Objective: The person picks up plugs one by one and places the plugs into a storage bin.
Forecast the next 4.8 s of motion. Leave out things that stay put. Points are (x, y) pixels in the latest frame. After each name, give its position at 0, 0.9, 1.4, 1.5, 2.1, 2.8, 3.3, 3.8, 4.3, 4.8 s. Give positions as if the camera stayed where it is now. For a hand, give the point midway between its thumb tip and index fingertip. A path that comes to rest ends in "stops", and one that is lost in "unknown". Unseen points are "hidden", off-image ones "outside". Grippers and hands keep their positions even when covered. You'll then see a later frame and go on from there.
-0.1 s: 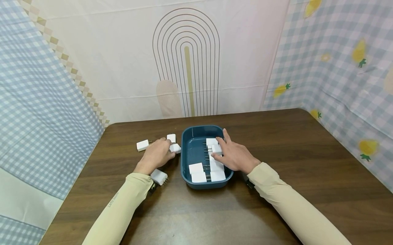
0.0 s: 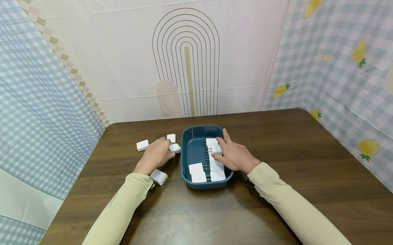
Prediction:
white charger plug: (175, 148) (173, 140) (177, 137) (179, 137) (186, 142) (192, 150) (194, 154) (194, 155) (195, 157) (195, 158)
left hand: (173, 151) (172, 139) (176, 136) (178, 137) (186, 142) (192, 149) (194, 152) (195, 154) (196, 156) (196, 158)

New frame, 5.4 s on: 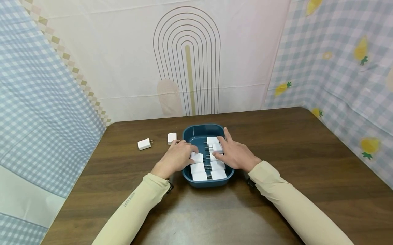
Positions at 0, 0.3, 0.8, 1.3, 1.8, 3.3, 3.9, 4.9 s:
left hand: (198, 158) (198, 158) (198, 159) (198, 159) (199, 160) (181, 137) (179, 145) (178, 147)

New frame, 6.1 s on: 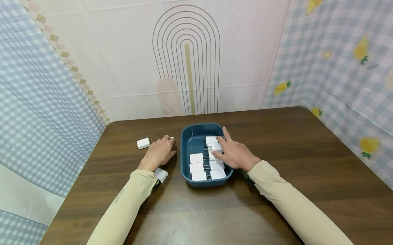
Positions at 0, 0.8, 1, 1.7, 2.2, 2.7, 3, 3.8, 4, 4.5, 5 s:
white charger plug: (172, 140) (172, 144) (172, 145) hidden hidden hidden hidden hidden (174, 140) (176, 139) (180, 137)
left hand: (176, 146) (175, 145) (175, 146) (176, 149) (175, 151) (173, 150) (174, 148) (175, 143) (176, 141) (179, 139) (185, 137)

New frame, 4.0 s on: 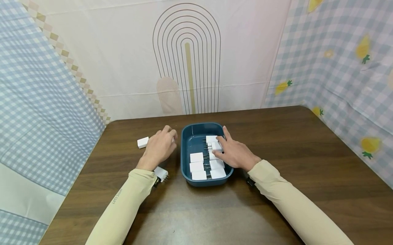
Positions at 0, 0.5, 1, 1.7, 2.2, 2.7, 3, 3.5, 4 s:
white charger plug: (174, 140) (176, 138) (180, 137) (188, 137) (191, 139) (192, 141) (192, 141) stops
left hand: (176, 140) (180, 138) (185, 136) (190, 142) (193, 144) stops

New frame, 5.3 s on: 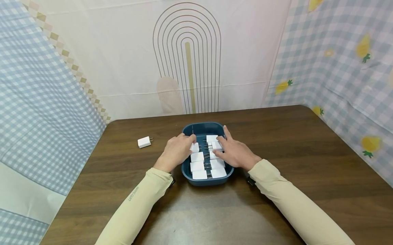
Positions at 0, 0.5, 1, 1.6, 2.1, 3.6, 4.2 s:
left hand: (195, 148) (195, 148) (195, 148) (194, 148) (194, 149) (178, 130) (164, 130)

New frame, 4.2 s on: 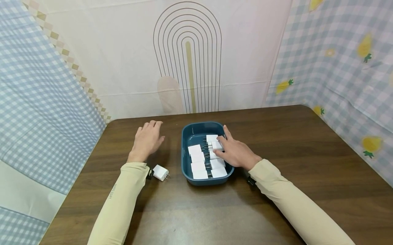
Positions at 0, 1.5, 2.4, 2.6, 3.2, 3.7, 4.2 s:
white charger plug: hidden (151, 144) (153, 144) (153, 143) (157, 141) (161, 139) (167, 137)
left hand: (164, 130) (152, 143) (153, 143) (154, 143) (158, 141) (163, 140) (170, 137)

